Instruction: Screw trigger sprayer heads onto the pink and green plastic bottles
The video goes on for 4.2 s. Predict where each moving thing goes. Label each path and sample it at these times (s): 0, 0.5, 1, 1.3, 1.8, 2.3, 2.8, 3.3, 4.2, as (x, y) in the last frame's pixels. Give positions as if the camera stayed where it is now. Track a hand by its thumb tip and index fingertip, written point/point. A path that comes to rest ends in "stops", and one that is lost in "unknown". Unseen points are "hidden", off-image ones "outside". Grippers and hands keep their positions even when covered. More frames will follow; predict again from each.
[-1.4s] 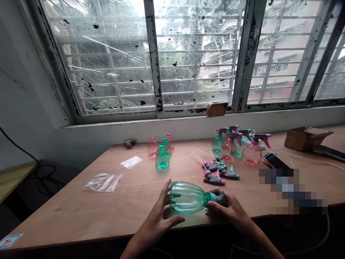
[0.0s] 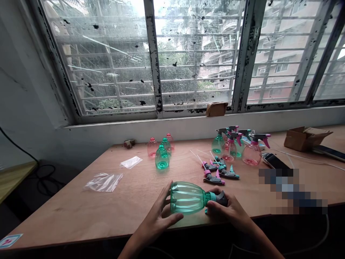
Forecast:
green plastic bottle: (188, 197) (187, 198) (188, 199) (188, 199) (188, 199) (187, 197) (181, 190) (183, 189) (185, 192)
gray and teal trigger sprayer head: (220, 199) (220, 198) (220, 199) (221, 198) (221, 198) (220, 197) (210, 185) (211, 192) (214, 193)
left hand: (181, 215)/(173, 180) (181, 212)/(176, 184) (182, 218)/(173, 181) (180, 216)/(172, 181) (181, 215)/(173, 182) (181, 212)/(174, 181) (178, 207)/(164, 176) (182, 200)/(169, 173) (183, 204)/(171, 174)
right hand: (208, 202)/(207, 197) (209, 202)/(206, 196) (208, 202)/(206, 198) (209, 201)/(207, 196) (209, 201)/(208, 197) (208, 200)/(207, 196) (201, 185)/(203, 188) (204, 189)/(205, 192) (206, 193)/(207, 195)

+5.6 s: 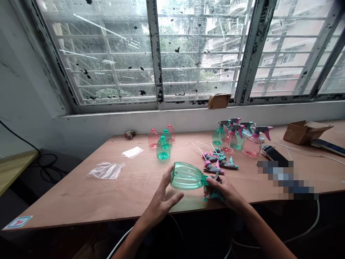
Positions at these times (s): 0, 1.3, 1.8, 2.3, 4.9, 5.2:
green plastic bottle: (187, 176) (192, 193) (185, 197) (184, 203) hidden hidden
gray and teal trigger sprayer head: (215, 183) (223, 191) (223, 199) (222, 199) hidden hidden
left hand: (181, 193)/(173, 167) (186, 215)/(177, 174) (181, 208)/(170, 177) (185, 223)/(170, 180) (171, 137)/(171, 149) (160, 132)/(152, 129)
right hand: (207, 179)/(206, 189) (213, 182)/(210, 187) (212, 189)/(209, 199) (209, 188)/(209, 201) unknown

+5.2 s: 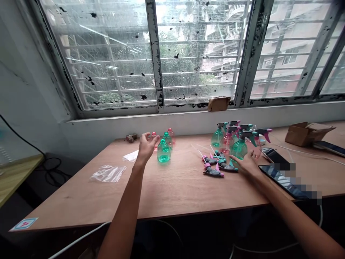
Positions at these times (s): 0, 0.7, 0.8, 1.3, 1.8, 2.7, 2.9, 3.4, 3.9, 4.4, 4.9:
green plastic bottle: (164, 153) (173, 181) (173, 186) (177, 181) (172, 176) (179, 184) (184, 188) (187, 185) stops
gray and teal trigger sprayer head: (230, 168) (230, 168) (230, 168) (229, 169) (225, 164) (218, 179) (216, 183) (216, 183) (218, 187) stops
left hand: (160, 136)/(152, 133) (182, 185)/(168, 162) (184, 194)/(167, 168) (186, 198)/(170, 169) (177, 188)/(166, 169) (166, 179)/(173, 181) (178, 194)/(175, 179) (183, 205)/(179, 174) (181, 205)/(176, 173) (184, 207)/(175, 171) (185, 208)/(172, 170)

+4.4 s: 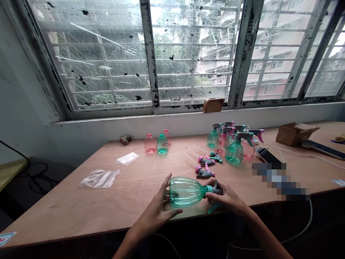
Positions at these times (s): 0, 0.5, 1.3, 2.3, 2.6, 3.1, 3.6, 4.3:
green plastic bottle: (186, 192) (184, 192) (177, 190) (178, 189) (176, 189) (178, 188) stops
gray and teal trigger sprayer head: (217, 191) (215, 191) (206, 189) (208, 189) (207, 190) (209, 191) (209, 191) (210, 189)
left hand: (181, 213)/(171, 174) (182, 214)/(169, 174) (172, 203)/(163, 175) (170, 188)/(168, 180) (167, 187)/(167, 182) (173, 198)/(165, 174) (174, 201)/(164, 174) (176, 203)/(164, 172)
right hand: (206, 195)/(205, 190) (204, 194)/(206, 193) (196, 191)/(197, 191) (196, 193)/(196, 187) (196, 193)/(196, 187) (198, 192)/(199, 189) (198, 192)/(198, 189) (199, 188)/(200, 187)

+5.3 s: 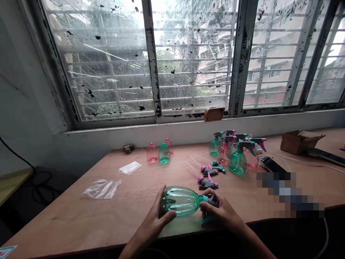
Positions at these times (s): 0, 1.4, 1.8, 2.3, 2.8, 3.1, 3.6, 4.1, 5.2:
left hand: (175, 211)/(167, 184) (175, 211)/(168, 185) (176, 214)/(167, 185) (177, 214)/(168, 185) (177, 216)/(167, 184) (176, 213)/(167, 184) (175, 211)/(168, 184) (176, 212)/(168, 184) (178, 217)/(168, 184)

